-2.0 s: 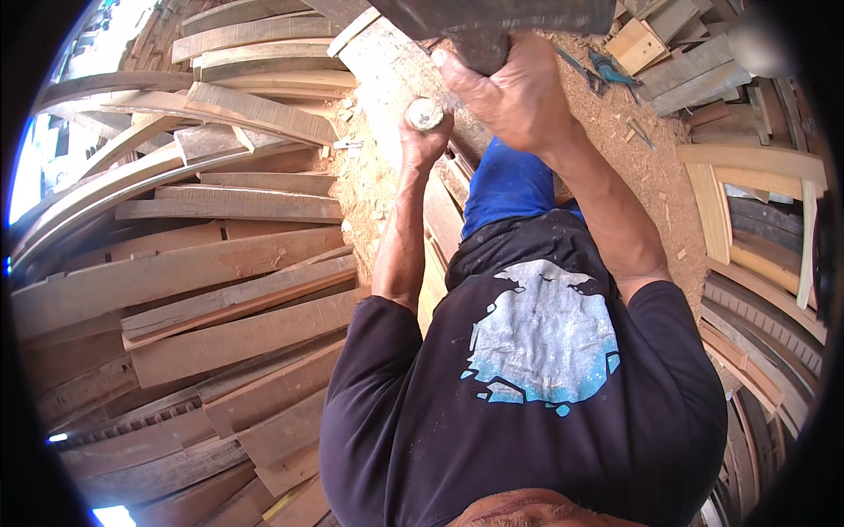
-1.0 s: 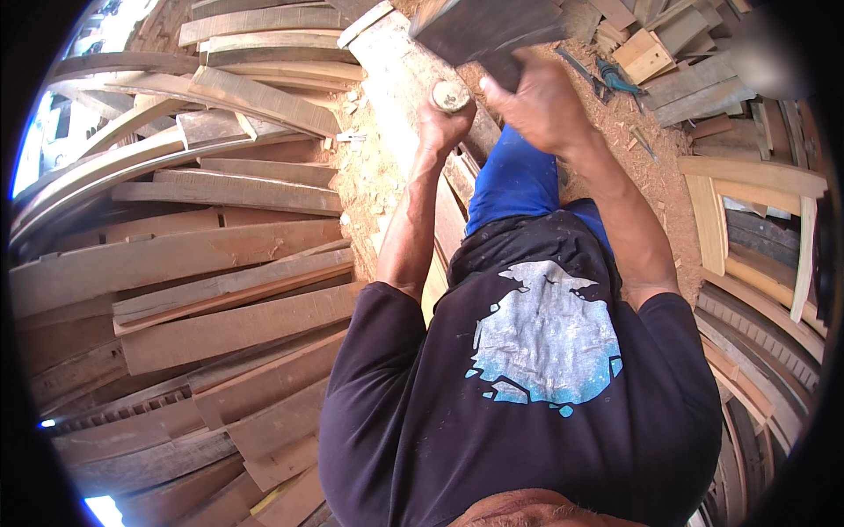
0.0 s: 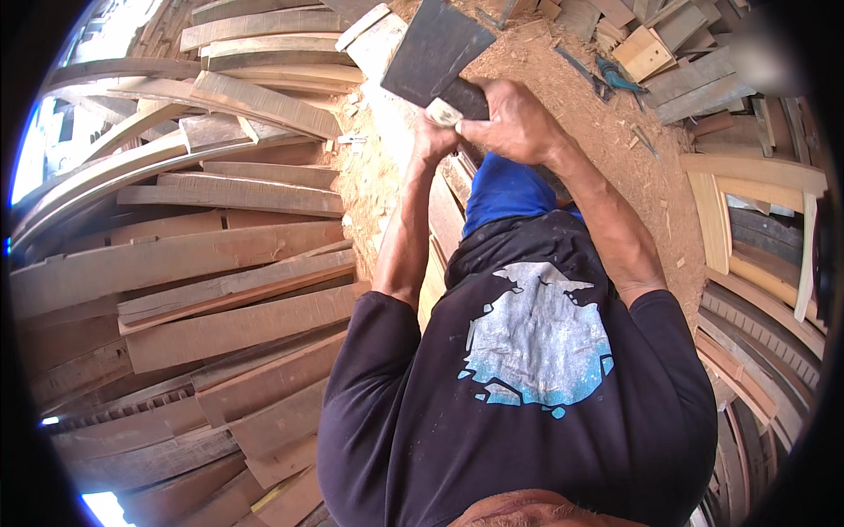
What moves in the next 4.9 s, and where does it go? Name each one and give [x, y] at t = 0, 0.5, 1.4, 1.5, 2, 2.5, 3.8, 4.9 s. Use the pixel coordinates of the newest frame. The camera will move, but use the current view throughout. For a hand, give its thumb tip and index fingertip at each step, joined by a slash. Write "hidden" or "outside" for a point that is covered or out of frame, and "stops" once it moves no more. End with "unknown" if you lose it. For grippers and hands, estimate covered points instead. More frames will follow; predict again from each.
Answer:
axe with dark handle: [451, 76] [436, 74] [464, 44] [475, 40] [485, 54] [441, 50] [467, 103] [563, 116]
wide chisel with worn handle end: [443, 115] [434, 124] [416, 112] [413, 108] [433, 121] [428, 113] [448, 135] [433, 82]
left hand: [472, 117]/[462, 98] [463, 122]/[454, 112] [448, 111]/[435, 100] [447, 106]/[434, 96] [458, 115]/[445, 108] [454, 114]/[444, 101] [473, 128]/[463, 118] [462, 83]/[450, 74]
right hand: [463, 127]/[458, 103] [459, 111]/[456, 86] [466, 95]/[465, 75] [470, 90]/[472, 70] [467, 97]/[475, 76] [455, 95]/[454, 63] [492, 118]/[485, 98] [517, 140]/[525, 134]

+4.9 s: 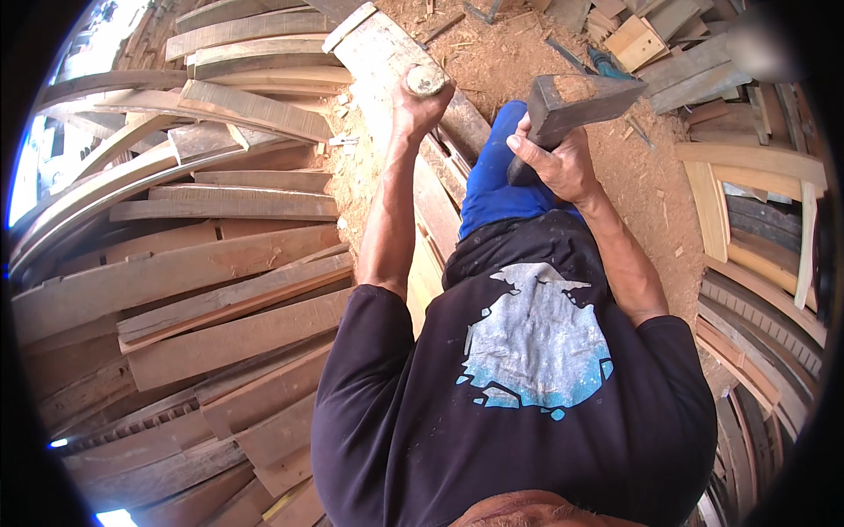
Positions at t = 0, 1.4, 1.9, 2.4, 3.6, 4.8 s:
axe with dark handle: [561, 116] [531, 33] [477, 54] [449, 60] [550, 44] [462, 52]
wide chisel with worn handle end: [425, 82] [430, 85] [438, 103] [427, 118] [420, 79] [435, 93]
left hand: [455, 82]/[442, 73] [456, 88]/[448, 77] [460, 106]/[454, 90] [449, 113]/[443, 100] [451, 79]/[434, 65] [458, 98]/[444, 86]
right hand: [513, 142]/[521, 135] [507, 61]/[515, 36] [479, 101]/[483, 73] [455, 108]/[456, 78] [526, 84]/[526, 47] [472, 93]/[471, 64]

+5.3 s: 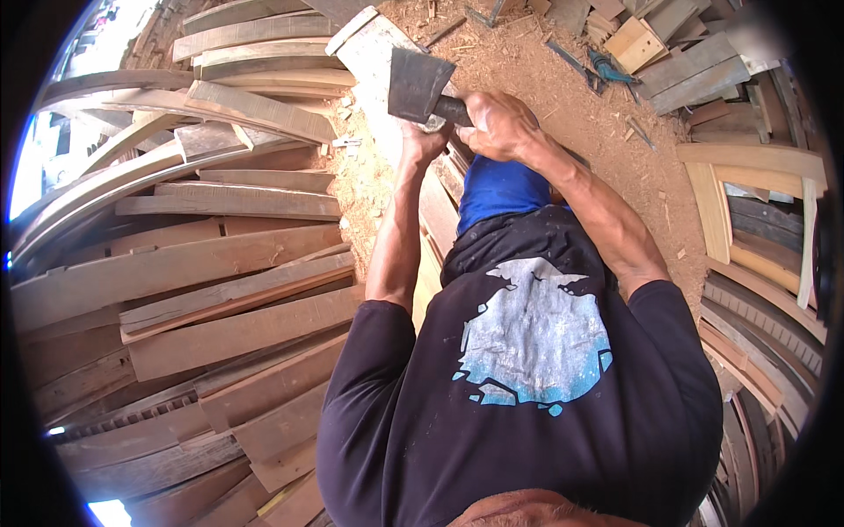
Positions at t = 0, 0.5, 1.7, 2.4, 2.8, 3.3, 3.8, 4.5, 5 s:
axe with dark handle: [435, 99] [498, 34] [447, 95] [460, 84] [450, 97] [471, 49] [456, 70] [449, 86] [457, 116]
wide chisel with worn handle end: [430, 124] [421, 93] [431, 121] [416, 110] [425, 123] [419, 114] [432, 123] [426, 127] [439, 140]
left hand: [445, 113]/[435, 99] [452, 94]/[442, 85] [451, 117]/[447, 104] [448, 109]/[437, 97] [445, 113]/[439, 105] [451, 109]/[438, 100] [461, 119]/[450, 103] [460, 124]/[453, 108] [467, 134]/[456, 116]
right hand: [463, 126]/[460, 101] [480, 69]/[485, 53] [461, 112]/[461, 90] [480, 126]/[480, 104] [468, 113]/[468, 98] [458, 90]/[462, 66] [458, 106]/[455, 79] [446, 120]/[444, 93] [478, 133]/[474, 106]

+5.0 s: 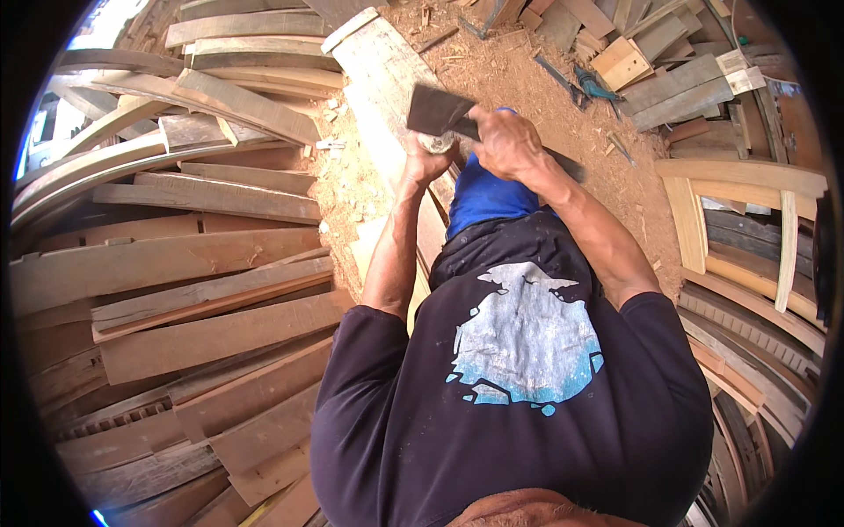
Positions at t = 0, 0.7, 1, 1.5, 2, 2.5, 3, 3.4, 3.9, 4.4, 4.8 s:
axe with dark handle: [455, 119] [555, 114] [538, 108] [529, 102] [562, 156] [561, 124] [598, 171] [546, 114] [511, 160] [507, 156] [501, 158]
wide chisel with worn handle end: [437, 141] [411, 216] hidden hidden hidden hidden hidden [423, 361] stops
narrow chisel with dark handle: hidden hidden hidden hidden hidden hidden hidden [490, 309] [490, 309] [498, 296] [452, 280]
left hand: [459, 139]/[449, 120] [430, 210]/[425, 209] [456, 267]/[453, 261] [416, 319]/[404, 321] [422, 184]/[394, 186] [443, 158]/[405, 152] [442, 161]/[410, 161] [454, 149]/[415, 154] [489, 276]/[480, 282] [505, 307]/[495, 309] [463, 281]/[444, 279]
right hand: [475, 137]/[473, 110] [512, 136]/[515, 139] [501, 128]/[506, 135] [496, 126]/[500, 134] [533, 160]/[536, 161] [560, 151]/[560, 145] [609, 194]/[608, 185] [569, 134]/[564, 125] [521, 174]/[521, 167] [521, 173]/[526, 164] [517, 176]/[525, 171]

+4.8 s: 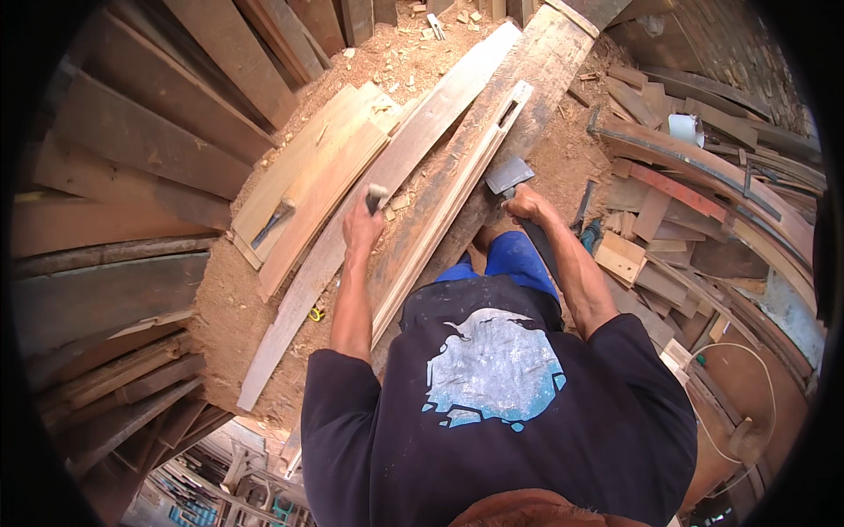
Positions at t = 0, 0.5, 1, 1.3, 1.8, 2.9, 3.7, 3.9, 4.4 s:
axe with dark handle: [510, 184] [547, 190] [641, 159] [581, 165] [600, 178] [621, 185] [599, 87] [606, 103] [609, 196]
narrow chisel with dark handle: [374, 199] [478, 120] [468, 115] [487, 91] [529, 40] [539, 77] [532, 94] [520, 110] [484, 159]
left hand: [378, 210]/[370, 190] [480, 133]/[475, 122] [470, 131]/[462, 114] [472, 132]/[475, 119] [539, 54]/[539, 43] [557, 102]/[551, 89] [543, 116]/[547, 107] [551, 109]/[555, 104] [505, 165]/[513, 157]
right hand: [502, 205]/[510, 211] [543, 212]/[543, 209] [620, 173]/[627, 156] [555, 163]/[565, 144] [566, 151]/[566, 157] [580, 148]/[584, 154] [595, 122]/[613, 107] [580, 137]/[591, 126] [570, 168]/[574, 169]

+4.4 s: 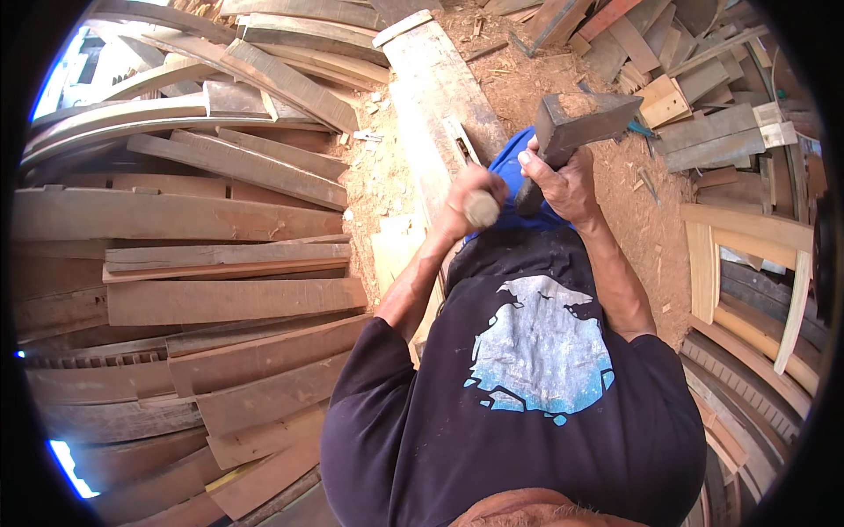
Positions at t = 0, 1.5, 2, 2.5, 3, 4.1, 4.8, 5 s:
axe with dark handle: [570, 134] [490, 108] [484, 92] [566, 115] [582, 120] [467, 42] [548, 110] [559, 117]
narrow chisel with dark handle: [481, 208] hidden [460, 119] [430, 76] [424, 90] [416, 74] [433, 83] [418, 71]
left hand: [499, 192]/[496, 182] [487, 123]/[482, 112] [481, 118]/[472, 97] [440, 64]/[432, 55] [432, 68]/[427, 70] [445, 68]/[436, 56] [435, 56]/[430, 57] [436, 61]/[423, 59]
right hand: [524, 156]/[528, 151] [517, 126]/[519, 106] [514, 121]/[513, 101] [528, 135]/[531, 140] [539, 138]/[544, 137] [462, 83]/[465, 66] [509, 133]/[513, 135] [519, 134]/[523, 139]

